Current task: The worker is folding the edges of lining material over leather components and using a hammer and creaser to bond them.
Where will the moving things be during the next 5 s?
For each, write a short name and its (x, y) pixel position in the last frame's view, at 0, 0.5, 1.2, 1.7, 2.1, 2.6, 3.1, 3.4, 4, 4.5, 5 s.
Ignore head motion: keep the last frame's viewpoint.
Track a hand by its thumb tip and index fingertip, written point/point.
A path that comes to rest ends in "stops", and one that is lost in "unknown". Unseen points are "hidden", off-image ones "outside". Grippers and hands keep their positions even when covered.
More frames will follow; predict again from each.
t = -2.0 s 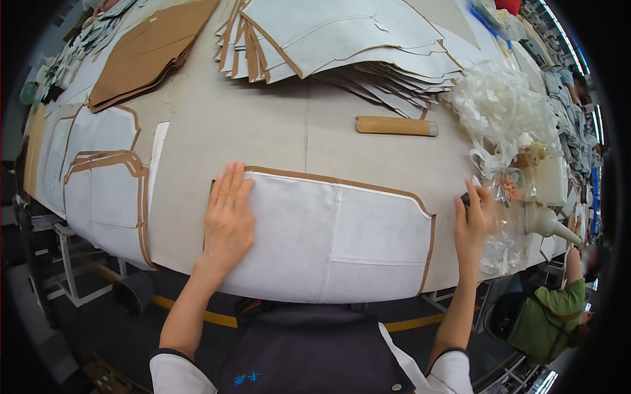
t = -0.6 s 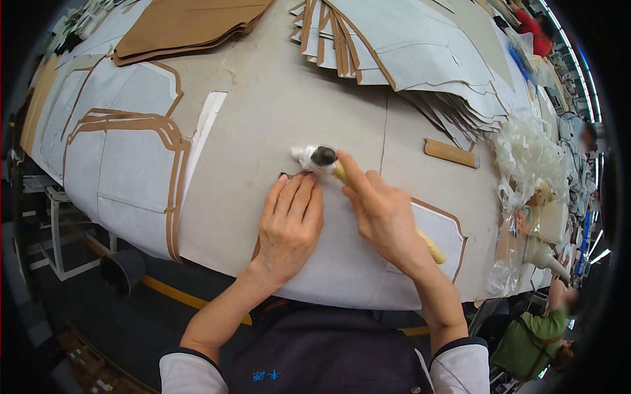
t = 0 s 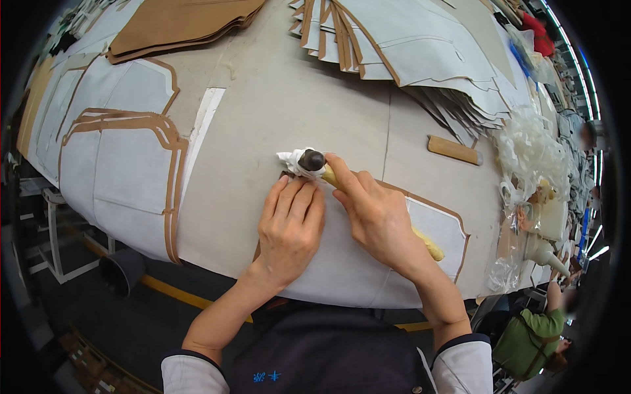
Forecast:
hammer with yellow handle: (361, 197) (373, 197) (403, 213) (457, 225) (468, 249) (459, 255) (462, 255) (443, 229) (438, 233) (457, 242) (479, 257)
left hand: (316, 205)/(317, 189) (315, 203)/(318, 188) (307, 202)/(320, 180) (355, 217)/(369, 193) (346, 207)/(353, 175) (374, 215)/(390, 191) (370, 215)/(395, 194) (372, 217)/(395, 199) (377, 218)/(393, 205) (376, 216)/(393, 205) (426, 243)/(444, 227)
right hand: (338, 196)/(331, 150) (352, 187)/(355, 142) (376, 199)/(376, 162) (450, 229)/(460, 203) (462, 250)/(472, 232) (452, 258)/(466, 233) (452, 256)/(468, 229) (430, 230)/(443, 193) (419, 224)/(428, 187) (443, 235)/(459, 206) (465, 251)/(489, 229)

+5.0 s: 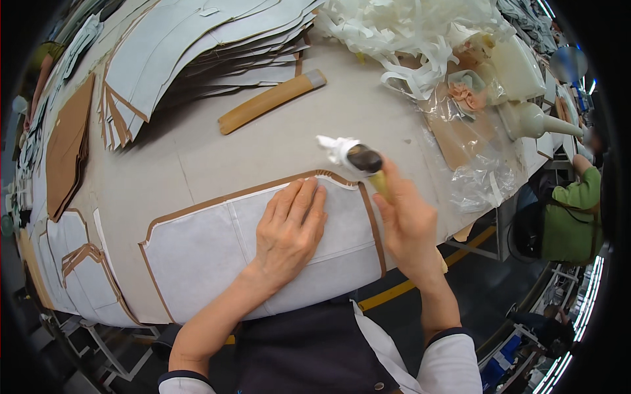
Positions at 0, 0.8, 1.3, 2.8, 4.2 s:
hammer with yellow handle: (392, 199) (367, 199) (371, 204) hidden hidden
brown leather panel with white lining: (264, 254) (264, 254) (264, 254) hidden (64, 152)
left hand: (317, 215)/(321, 188) (311, 216)/(318, 192) (293, 224)/(296, 204) unknown
right hand: (370, 200)/(378, 154) (341, 196)/(334, 150) (345, 200)/(338, 161) unknown

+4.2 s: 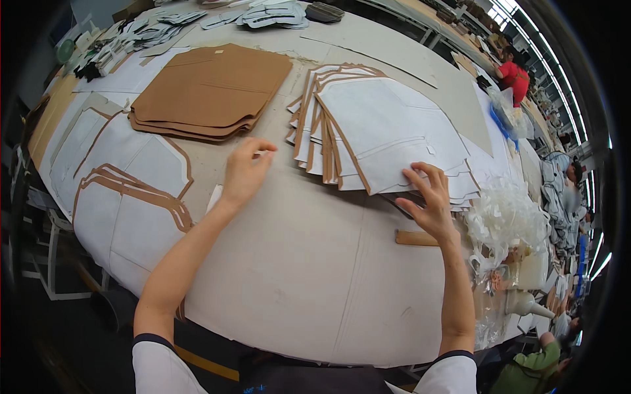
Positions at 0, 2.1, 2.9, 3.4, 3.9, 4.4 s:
white-lined leather panel with small label: (389, 128) (348, 280) (341, 279) stops
left hand: (266, 153)/(268, 149) (252, 277)/(255, 277) (260, 336)/(258, 321) (258, 338)/(261, 323) (256, 334)/(257, 317) (235, 339)/(235, 325)
right hand: (402, 193)/(405, 170) (430, 334)/(423, 338) (283, 331)/(265, 316) (282, 328)/(266, 315) (284, 331)/(268, 312) (286, 335)/(268, 322)

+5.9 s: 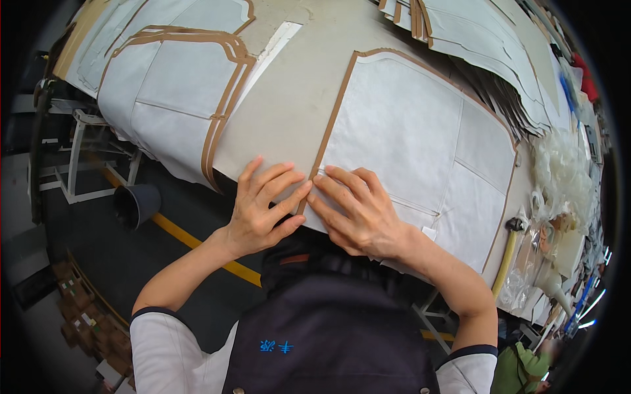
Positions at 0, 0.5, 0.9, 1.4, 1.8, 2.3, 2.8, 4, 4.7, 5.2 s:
white-lined leather panel with small label: (412, 156) (412, 156) (412, 156) (412, 156) (421, 165) (400, 180) (399, 184) (405, 192) (413, 184) (413, 182)
left hand: (302, 218)/(308, 188) (302, 212)/(305, 176) (311, 216)/(314, 178) (261, 154)/(279, 140) (313, 120)/(311, 119) (309, 135)/(298, 135) (379, 65)/(370, 62) (424, 120)/(439, 123) (414, 124)/(439, 120) (416, 123)/(440, 121)
right hand: (330, 224)/(316, 195) (329, 224)/(316, 195) (329, 223)/(316, 197) (357, 218)/(347, 190) (492, 212)/(502, 205) (478, 235)/(485, 232) (473, 142)/(477, 131) (451, 144)/(448, 130) (450, 156)/(453, 133) (448, 153)/(449, 130)

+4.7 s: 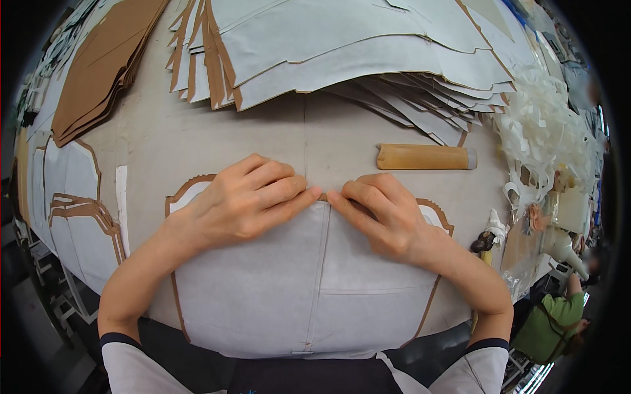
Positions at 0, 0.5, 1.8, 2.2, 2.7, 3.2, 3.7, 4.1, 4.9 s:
left hand: (285, 206)/(313, 188) (286, 204)/(313, 190) (293, 203)/(315, 192) (291, 212)/(312, 196) (294, 206)/(323, 189) (299, 212)/(325, 185) (305, 223)/(327, 193) (302, 226)/(337, 194) (416, 217)/(428, 200)
right hand: (352, 217)/(340, 194) (348, 214)/(332, 195) (352, 209)/(336, 193) (349, 219)/(341, 199) (340, 222)/(335, 201) (359, 212)/(342, 194) (356, 220)/(353, 195) (402, 224)/(401, 202) (438, 229)/(449, 214)

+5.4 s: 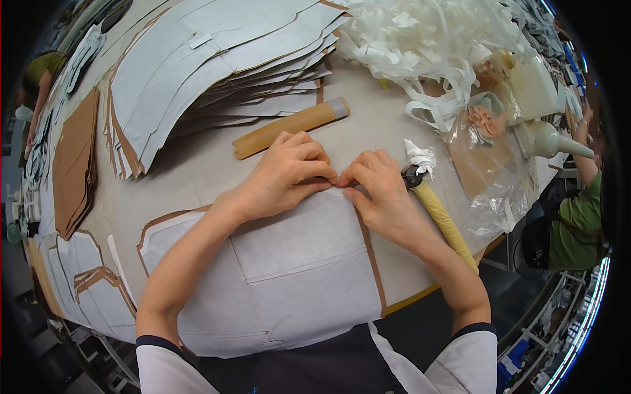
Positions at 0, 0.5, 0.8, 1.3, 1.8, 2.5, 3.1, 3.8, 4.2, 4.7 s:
flat bamboo creaser: (292, 126) (292, 126) (292, 126) (292, 126) (296, 128) (384, 152) (370, 144) (339, 125) (357, 137) (341, 127)
left hand: (325, 189)/(330, 184) (315, 192)/(331, 189) (307, 195)/(329, 188) (307, 208)/(313, 190) (316, 222)/(320, 202) (312, 227)/(321, 198) (312, 229)/(319, 200) (307, 234)/(319, 201) (309, 235)/(314, 203) (308, 236)/(313, 202)
right hand: (347, 192)/(345, 185) (359, 201)/(348, 192) (365, 211)/(344, 196) (347, 203)/(331, 179) (290, 136)/(274, 128) (374, 176)/(345, 167) (365, 180)/(340, 172) (344, 169)/(318, 169) (362, 175)/(349, 172) (346, 169)/(336, 167)

